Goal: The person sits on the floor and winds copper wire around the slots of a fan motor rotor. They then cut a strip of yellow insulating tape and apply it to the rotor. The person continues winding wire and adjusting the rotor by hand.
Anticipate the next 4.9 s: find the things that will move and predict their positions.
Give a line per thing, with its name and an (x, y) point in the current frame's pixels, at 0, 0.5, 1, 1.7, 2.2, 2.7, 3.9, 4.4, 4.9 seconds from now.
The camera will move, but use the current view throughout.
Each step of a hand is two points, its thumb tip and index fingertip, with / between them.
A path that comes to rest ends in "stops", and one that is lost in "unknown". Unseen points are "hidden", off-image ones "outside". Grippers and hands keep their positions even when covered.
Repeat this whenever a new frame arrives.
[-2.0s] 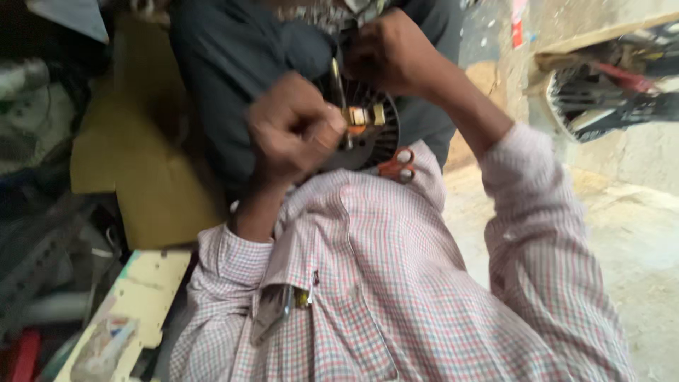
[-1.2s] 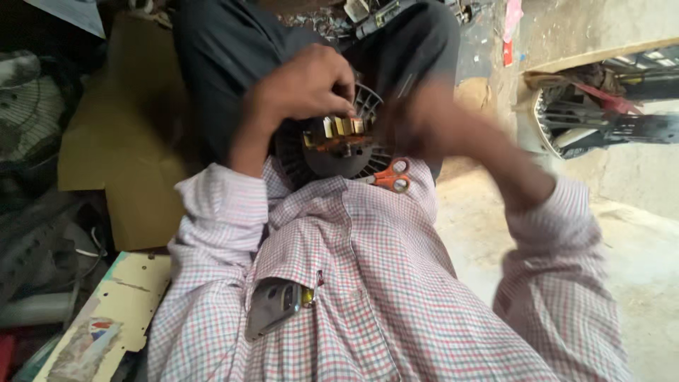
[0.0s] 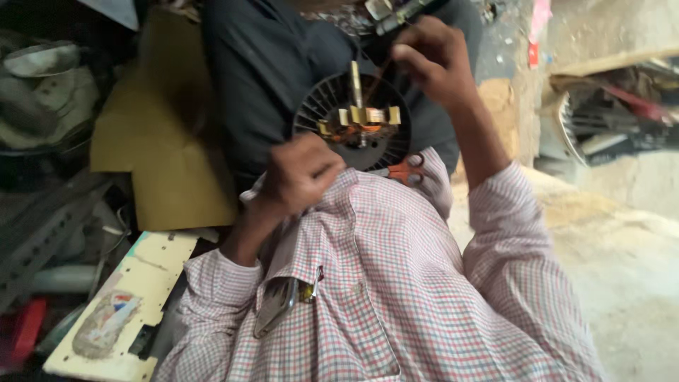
fan motor rotor with shaft: (361, 120) (359, 116) (362, 111) (358, 77) (363, 79) (365, 74) (373, 70) (361, 90) (360, 87)
orange-handled scissors: (403, 170) (403, 170) (373, 176) (387, 161) (299, 102) (337, 112) (383, 121) (344, 139) (357, 141)
thin copper wire: (376, 85) hidden hidden hidden hidden hidden hidden hidden (349, 27)
left hand: (339, 162)/(333, 164) (373, 174)/(367, 174) (337, 177)/(342, 174) (366, 158)/(368, 155) (326, 126)/(320, 111) (358, 101)/(337, 98) (382, 117)/(376, 92) (370, 119)/(359, 116) (377, 104)/(367, 106)
right hand: (395, 51)/(399, 57) (414, 76)/(383, 65) (360, 132)/(362, 100) (361, 93)/(369, 53) (369, 95)/(371, 59) (369, 93)/(375, 56) (372, 96)/(376, 67) (364, 107)/(367, 80) (363, 106)/(381, 85)

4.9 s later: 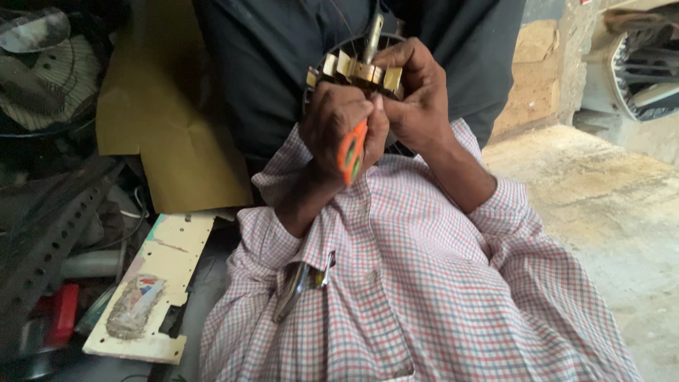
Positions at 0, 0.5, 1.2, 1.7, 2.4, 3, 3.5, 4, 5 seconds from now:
fan motor rotor with shaft: (359, 73) (371, 99) (371, 106) (373, 104) (364, 89) (348, 105) (352, 106) (365, 92) (368, 96)
orange-handled scissors: (354, 144) (356, 189) (372, 157) stops
thin copper wire: (339, 16) (339, 16) (339, 16) (386, 64) hidden hidden hidden hidden (374, 52)
left hand: (377, 97)/(364, 104) (365, 160)/(357, 155) (371, 120)/(359, 73) (363, 116)/(359, 107) (367, 103)/(361, 95) (368, 49)/(359, 41) (386, 66)/(373, 50) (357, 59)/(336, 56) (364, 113)/(353, 120)
right hand: (363, 96)/(383, 70) (376, 122)/(389, 84) (388, 119)/(387, 87) (405, 93)/(402, 77) (394, 157)/(380, 148) (401, 145)/(377, 136) (418, 97)/(405, 91) (394, 7)/(393, 4) (390, 48)/(389, 41)

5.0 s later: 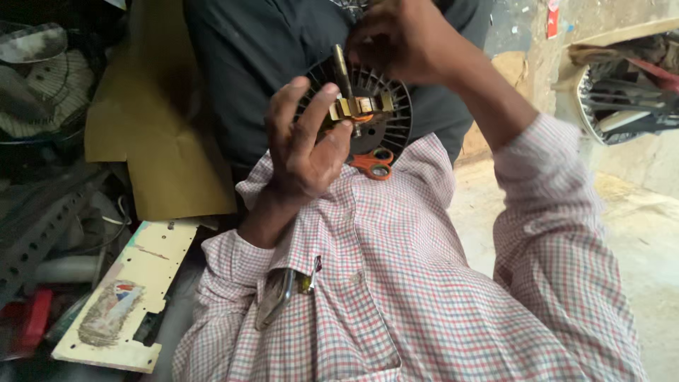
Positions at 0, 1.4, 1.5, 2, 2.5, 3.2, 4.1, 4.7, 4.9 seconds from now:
fan motor rotor with shaft: (353, 108) (346, 117) (339, 114) (349, 116) (351, 103) (358, 105) (346, 111) (336, 127) (338, 126)
thin copper wire: (358, 69) hidden hidden hidden hidden hidden (374, 66) (257, 39) (206, 27)
left hand: (350, 123)/(339, 131) (328, 79)/(316, 83) (364, 73)/(344, 61) (349, 91)/(327, 88) (342, 145)/(330, 145) (333, 110)/(327, 112) (340, 132)/(330, 94) (317, 121)/(312, 99) (325, 123)/(306, 86)
right hand: (372, 66)/(372, 59) (367, 53)/(365, 48) (389, 61)/(388, 57) (366, 49)/(362, 42) (361, 72)/(353, 64) (371, 58)/(375, 55) (405, 38)/(401, 44) (379, 80)/(339, 87) (375, 76)/(337, 86)

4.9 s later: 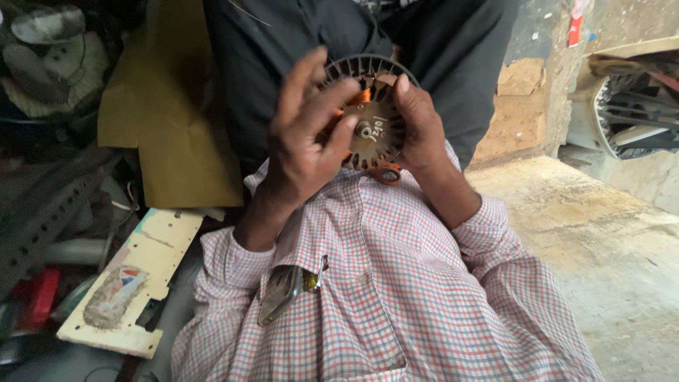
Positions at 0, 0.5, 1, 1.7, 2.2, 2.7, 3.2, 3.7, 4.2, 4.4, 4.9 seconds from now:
fan motor rotor with shaft: (366, 124) (361, 133) (369, 121) (362, 112) (384, 121) (324, 157) stops
orange-handled scissors: (386, 172) (386, 172) (386, 172) (386, 172) (386, 172) (386, 172) (386, 172) (386, 172) (372, 164) (376, 162) (370, 170)
yellow insulating sheet: (172, 111) (172, 111) (172, 111) (172, 111) (172, 111) (172, 111) (172, 111) (172, 111) (172, 111) (210, 127) (162, 203)
left hand: (352, 120)/(339, 81) (367, 115)/(359, 112) (331, 135)/(322, 99) (349, 140)/(336, 105) (378, 134)/(377, 122) (280, 106)/(255, 80) (326, 235)/(321, 210) (256, 207)/(259, 186) (132, 135)/(122, 130) (161, 134)/(116, 124) (82, 180)/(57, 156)
right hand: (406, 78)/(366, 84) (389, 100)/(357, 98) (423, 78)/(381, 85) (371, 132)/(373, 97) (402, 120)/(390, 82) (449, 55)/(444, 35) (454, 55)/(456, 39) (453, 60)/(457, 42) (396, 165)/(377, 156) (399, 172)/(373, 150) (389, 189)/(351, 148)

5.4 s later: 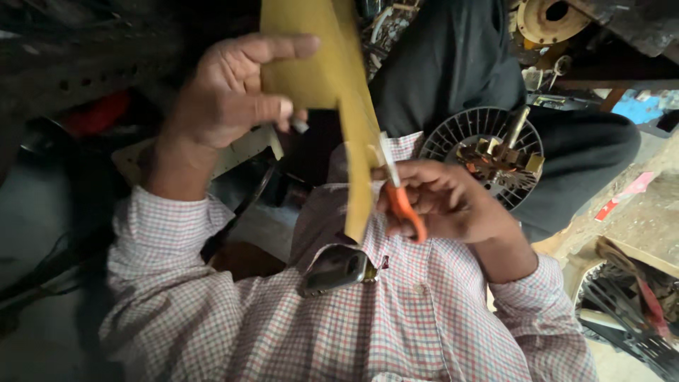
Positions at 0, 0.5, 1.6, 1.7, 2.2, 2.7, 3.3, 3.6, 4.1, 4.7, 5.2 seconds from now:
orange-handled scissors: (399, 196) (349, 211) (359, 166) (356, 161) (348, 176) (348, 176) (366, 209) (333, 209) (373, 173) (311, 133) (325, 157)
yellow insulating sheet: (324, 80) (304, 108) (349, 99) (353, 101) (323, 106) (318, 97) (279, 143) (283, 138) (290, 147) (281, 125) (315, 63)
left hand: (275, 110)/(294, 69) (236, 46)/(250, 16) (298, 109)/(294, 78) (301, 114)/(300, 89) (298, 135)/(290, 82) (296, 142)/(288, 81) (284, 104)/(281, 82) (298, 119)/(293, 106) (290, 164)/(299, 149) (271, 123)/(274, 101) (279, 90)/(277, 63)
right hand: (422, 229)/(390, 171) (372, 238)/(338, 172) (377, 183)/(350, 157) (370, 182)/(344, 154) (357, 198)/(342, 161) (364, 204)/(338, 167) (380, 236)/(350, 190) (353, 225)/(321, 185) (379, 195)/(369, 140) (327, 164)/(312, 104) (340, 178)/(313, 145)

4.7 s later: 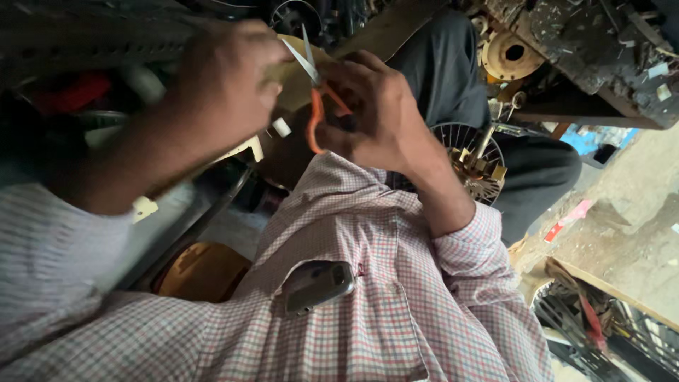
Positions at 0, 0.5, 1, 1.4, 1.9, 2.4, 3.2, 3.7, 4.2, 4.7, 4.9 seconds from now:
orange-handled scissors: (319, 93) (325, 130) (334, 107) (336, 117) (338, 114) (342, 111) (340, 107) (339, 99) (334, 108) (327, 122) (327, 120)
yellow insulating sheet: (297, 69) (338, 42) (327, 35) (329, 26) (324, 27) (314, 40) (316, 53) (302, 62) (327, 33) (327, 33) (329, 27)
left hand: (281, 80)/(289, 60) (292, 61)/(296, 36) (296, 52)/(296, 15) (300, 44)/(298, 8) (299, 31)/outside (298, 32)/(297, 12) (298, 37)/(290, 16) (289, 20)/(282, 12) (304, 40)/outside (299, 49)/outside (299, 51)/outside
right hand: (327, 129)/(324, 69) (334, 152)/(314, 117) (353, 137)/(324, 98) (363, 139)/(325, 110) (365, 128)/(324, 102) (370, 131)/(329, 103) (356, 131)/(327, 98) (362, 124)/(326, 95) (346, 145)/(318, 96) (341, 151)/(320, 103) (338, 154)/(317, 105)

